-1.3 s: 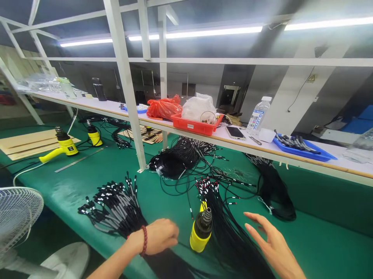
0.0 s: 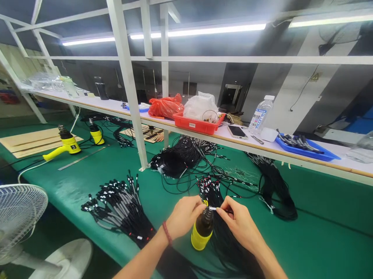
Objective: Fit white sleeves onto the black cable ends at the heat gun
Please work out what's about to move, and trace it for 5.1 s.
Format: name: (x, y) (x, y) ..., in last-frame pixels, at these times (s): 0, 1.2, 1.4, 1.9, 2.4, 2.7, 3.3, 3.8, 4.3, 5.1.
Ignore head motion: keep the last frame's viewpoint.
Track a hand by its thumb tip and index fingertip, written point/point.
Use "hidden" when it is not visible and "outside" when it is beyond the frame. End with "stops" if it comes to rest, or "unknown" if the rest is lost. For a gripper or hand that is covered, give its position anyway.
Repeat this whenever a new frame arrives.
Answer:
left hand: (205, 204)/(200, 215) (204, 204)/(202, 209) (203, 201)/(200, 215) (203, 203)/(201, 212) (203, 204)/(202, 209) (202, 202)/(200, 212) (202, 203)/(201, 209) (201, 199)/(197, 215) (200, 200)/(199, 211) (163, 237)/(163, 237)
right hand: (218, 206)/(224, 216) (220, 210)/(218, 213) (221, 209)/(219, 214) (220, 210)/(221, 215) (220, 210)/(221, 216) (219, 209)/(220, 217) (219, 210)/(222, 219) (221, 210)/(218, 220) (219, 208)/(219, 217) (241, 217)/(241, 209)

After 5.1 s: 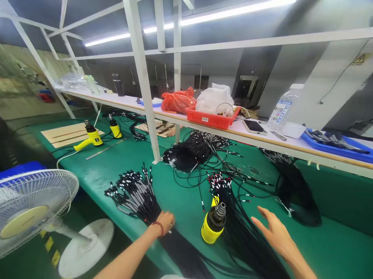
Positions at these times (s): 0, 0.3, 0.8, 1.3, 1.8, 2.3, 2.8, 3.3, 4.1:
black cable with white sleeve: (171, 230) (170, 230) (220, 229) (228, 215) (226, 206) stops
left hand: (175, 226)/(174, 226) (169, 222)/(172, 224) (215, 231)/(215, 235) (217, 214)/(212, 220) (216, 200)/(211, 212) (216, 200)/(214, 207) (214, 196)/(211, 209) (216, 198)/(214, 206) (216, 198)/(214, 209)
right hand: (255, 216)/(255, 208) (258, 217)/(257, 208) (234, 239)/(228, 225) (235, 213)/(240, 226) (231, 205)/(237, 215) (230, 205)/(233, 212) (233, 206)/(230, 211) stops

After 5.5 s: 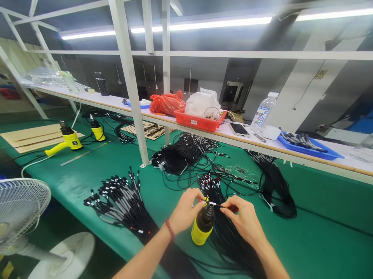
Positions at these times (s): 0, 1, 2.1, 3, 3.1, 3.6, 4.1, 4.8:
black cable with white sleeve: hidden (160, 236) (214, 235) (214, 214) (214, 212) (214, 205) stops
left hand: (205, 201)/(204, 204) (157, 241)/(164, 236) (212, 234)/(206, 237) (203, 211)/(202, 217) (204, 209)/(199, 217) (203, 198)/(199, 211) (204, 201)/(202, 207) (204, 201)/(203, 206)
right hand: (222, 207)/(222, 211) (236, 219)/(236, 214) (215, 241)/(208, 233) (224, 213)/(227, 226) (222, 210)/(226, 222) (218, 203)/(224, 212) (219, 203)/(222, 211) (221, 205)/(220, 209)

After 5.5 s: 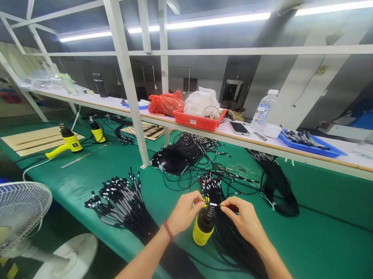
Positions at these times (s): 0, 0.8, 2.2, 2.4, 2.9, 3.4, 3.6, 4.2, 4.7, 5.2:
black cable with white sleeve: hidden hidden (160, 238) (162, 238) (195, 223) (219, 211) (217, 209) (214, 205) stops
left hand: (204, 201)/(203, 208) (202, 196)/(196, 215) (158, 242)/(163, 239) (159, 240)/(163, 241) (194, 221)/(192, 228) (207, 211)/(205, 215) (207, 207)/(201, 216) (205, 199)/(202, 210) (205, 201)/(203, 207) (205, 198)/(201, 212)
right hand: (223, 206)/(220, 210) (221, 204)/(221, 217) (242, 210)/(244, 204) (241, 211)/(242, 205) (223, 231)/(218, 217) (225, 210)/(230, 222) (222, 208)/(227, 219) (219, 203)/(222, 213) (219, 203)/(221, 212) (221, 206)/(219, 213)

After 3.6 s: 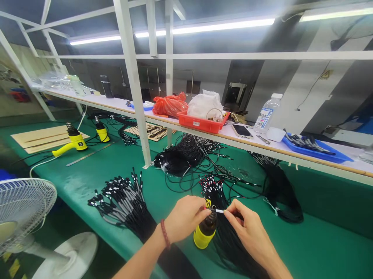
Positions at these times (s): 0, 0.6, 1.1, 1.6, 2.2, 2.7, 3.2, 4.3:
left hand: (210, 209)/(204, 217) (208, 201)/(204, 211) (208, 202)/(205, 208) (208, 199)/(204, 213) (208, 200)/(206, 209) (207, 199)/(203, 211) (207, 199)/(202, 214) (207, 201)/(205, 207)
right hand: (225, 209)/(230, 222) (221, 205)/(224, 215) (222, 205)/(223, 214) (223, 208)/(221, 215) (226, 208)/(222, 213) (224, 208)/(223, 217) (224, 207)/(223, 221) (224, 208)/(222, 214)

